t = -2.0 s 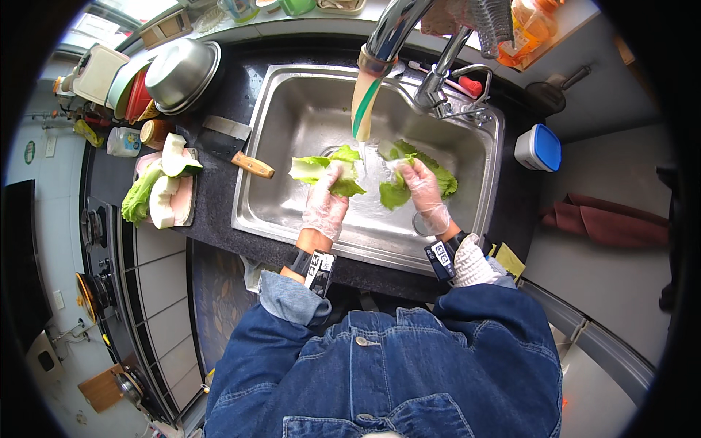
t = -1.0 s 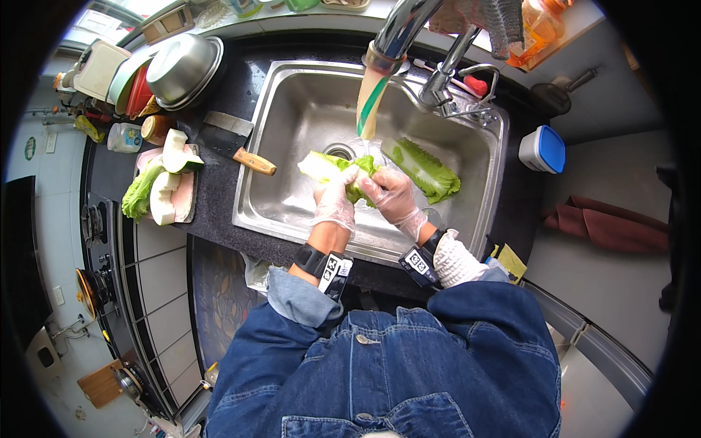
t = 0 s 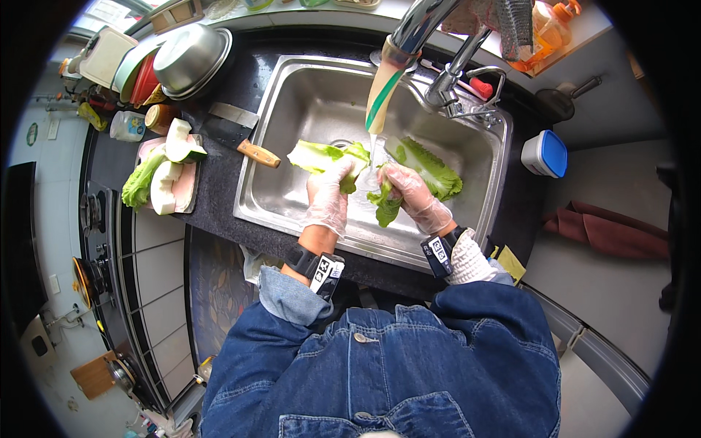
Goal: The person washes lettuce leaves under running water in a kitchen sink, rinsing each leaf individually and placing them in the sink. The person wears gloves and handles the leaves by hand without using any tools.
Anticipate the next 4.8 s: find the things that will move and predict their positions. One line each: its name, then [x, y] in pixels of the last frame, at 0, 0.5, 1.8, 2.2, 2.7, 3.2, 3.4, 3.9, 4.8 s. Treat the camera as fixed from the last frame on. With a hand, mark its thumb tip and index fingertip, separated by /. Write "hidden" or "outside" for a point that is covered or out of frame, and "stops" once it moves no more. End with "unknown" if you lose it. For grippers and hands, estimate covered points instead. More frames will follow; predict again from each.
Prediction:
lettuce leaf piece with pale stem: [325, 159] [329, 160] [369, 151] [384, 159] [385, 160] [389, 168] [381, 169] [384, 166] [387, 163]
ruffled green lettuce leaf piece: [386, 204] [384, 198] [424, 199] [423, 191] [421, 201] [427, 204] stops
left hand: [349, 162]/[341, 155] [356, 163]/[350, 161] [379, 148]/[374, 145] [379, 147]/[379, 149] [373, 140]/[374, 141] [371, 132]/[379, 133] [360, 129]/[372, 137] [368, 135]/[385, 140] [385, 158]/[385, 149]
right hand: [385, 172]/[377, 179] [373, 173]/[370, 170] [424, 168]/[424, 172] [420, 164]/[421, 165] [420, 174]/[416, 172] [428, 174]/[424, 173] [428, 174]/[423, 174] [430, 174]/[426, 174] [435, 175]/[431, 175]

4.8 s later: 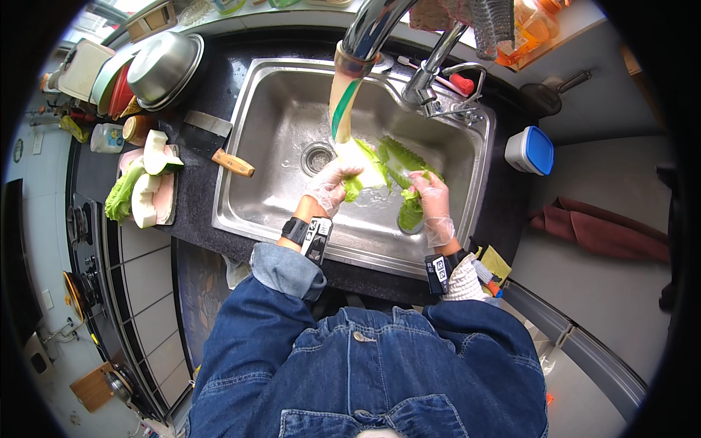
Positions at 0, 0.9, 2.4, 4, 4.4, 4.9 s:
lettuce leaf piece with pale stem: [363, 166] [347, 162] [339, 149] [276, 167] [171, 166] [135, 170]
ruffled green lettuce leaf piece: [411, 208] [409, 207] [406, 207] [375, 217] [366, 212] [353, 221]
left hand: [360, 162]/[360, 152] [351, 162]/[351, 156] [352, 161]/[347, 142] [278, 171]/[279, 154] [180, 180]/[171, 160] [127, 181]/[124, 154]
right hand: [414, 176]/[410, 176] [412, 177]/[407, 177] [410, 175]/[406, 175] [381, 182]/[380, 179] [372, 175]/[369, 173] [359, 185]/[358, 183]

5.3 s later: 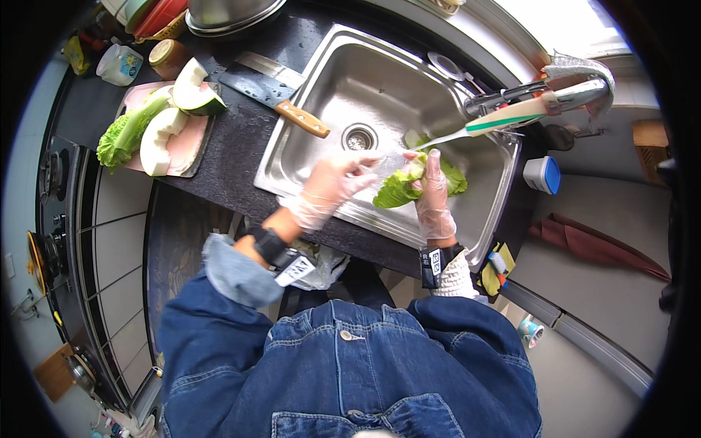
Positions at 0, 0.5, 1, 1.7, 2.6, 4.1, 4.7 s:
ruffled green lettuce leaf piece: [399, 186] [418, 201] [426, 192] [424, 152] [417, 156] [425, 156] [420, 155]
small lettuce scrap: hidden [407, 172] [311, 231] hidden hidden hidden hidden
left hand: [369, 177]/[373, 156] [402, 182]/[398, 171] [306, 237]/[301, 225] [430, 161]/[428, 133] [407, 138]/[410, 144] [416, 147]/[416, 143] [398, 133]/[399, 135]
right hand: [434, 154]/[405, 158] [434, 163]/[407, 187] [419, 148]/[404, 160] [442, 115]/[431, 113] [436, 171]/[433, 163] [439, 144]/[429, 138] [439, 143]/[426, 135]

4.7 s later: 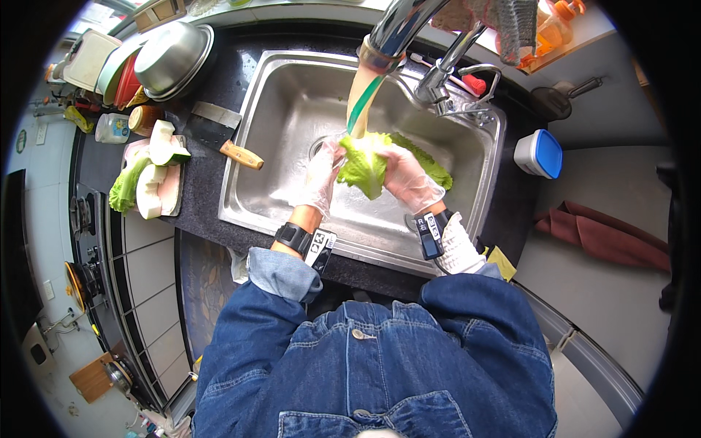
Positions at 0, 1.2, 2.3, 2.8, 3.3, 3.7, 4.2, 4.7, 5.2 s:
ruffled green lettuce leaf piece: [364, 162] [357, 158] [401, 187] [375, 165] [391, 161] [388, 173] [390, 197] [393, 185] [393, 169]
left hand: [336, 145]/[343, 145] [344, 147]/[352, 142] [284, 187]/[294, 175] [332, 148]/[352, 145] [362, 148]/[366, 140] [341, 153]/[358, 152] [348, 183]/[361, 175] [367, 175]/[371, 166] [369, 155]/[370, 147]
right hand: [378, 145]/[366, 139] [380, 171]/[377, 164] [412, 192]/[409, 179] [411, 183]/[411, 164] [414, 181]/[419, 160] [427, 191]/[425, 170] [436, 208]/[428, 185] [428, 191]/[430, 174] [429, 173]/[430, 160]

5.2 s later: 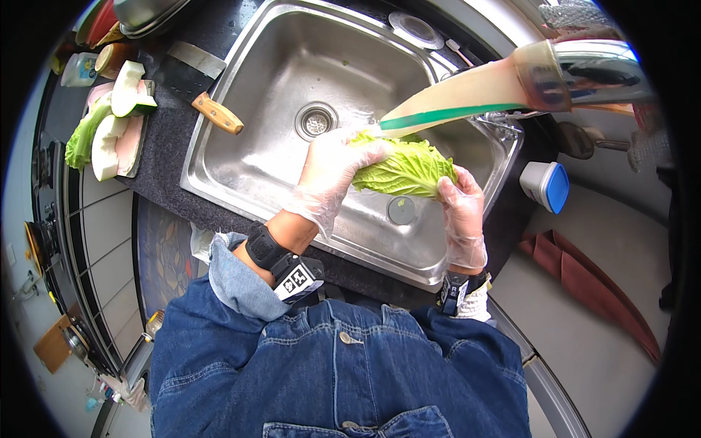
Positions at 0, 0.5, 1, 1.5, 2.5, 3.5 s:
ruffled green lettuce leaf piece: [403, 168] [406, 166] [387, 163] [384, 169] [375, 168] [375, 146]
left hand: [384, 149]/[384, 136] [384, 146]/[385, 134] [368, 136]/[378, 135] [365, 137]/[379, 134] [365, 137]/[373, 131] [331, 122]/[338, 118]
right hand: [440, 180]/[442, 164] [441, 181]/[440, 164] [406, 151]/[414, 142] [394, 145]/[392, 147] [383, 145]/[376, 140] [404, 139]/[387, 127]

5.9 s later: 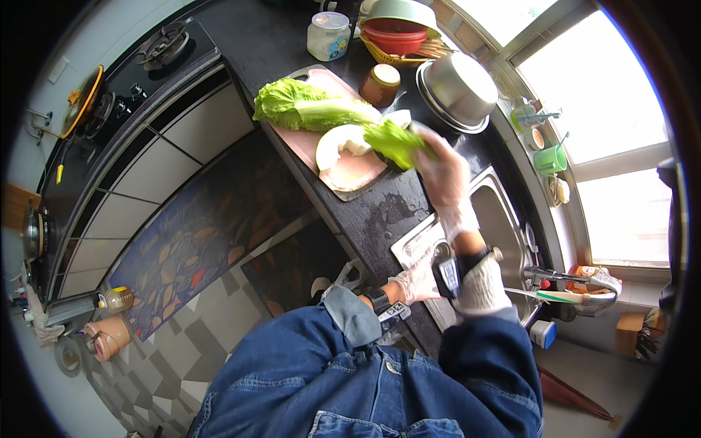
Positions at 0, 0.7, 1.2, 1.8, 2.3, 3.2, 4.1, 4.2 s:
ruffled green lettuce leaf piece: [395, 141] [325, 106] stops
long whole lettuce leaf: [496, 311] [496, 311] [496, 311] [471, 289] [482, 300] [485, 307] [489, 300] [490, 300]
left hand: [440, 296]/[444, 281] [452, 240]/[470, 255] [500, 259]/[492, 262] [483, 280]/[469, 276] [476, 276]/[472, 275] [499, 278]/[496, 277] stops
right hand: [417, 152]/[421, 133] [498, 252]/[485, 246] [509, 306]/[506, 299] [473, 302]/[475, 295] [488, 329]/[497, 306] [494, 293]/[498, 287] [487, 298]/[485, 291] [489, 302]/[486, 291]

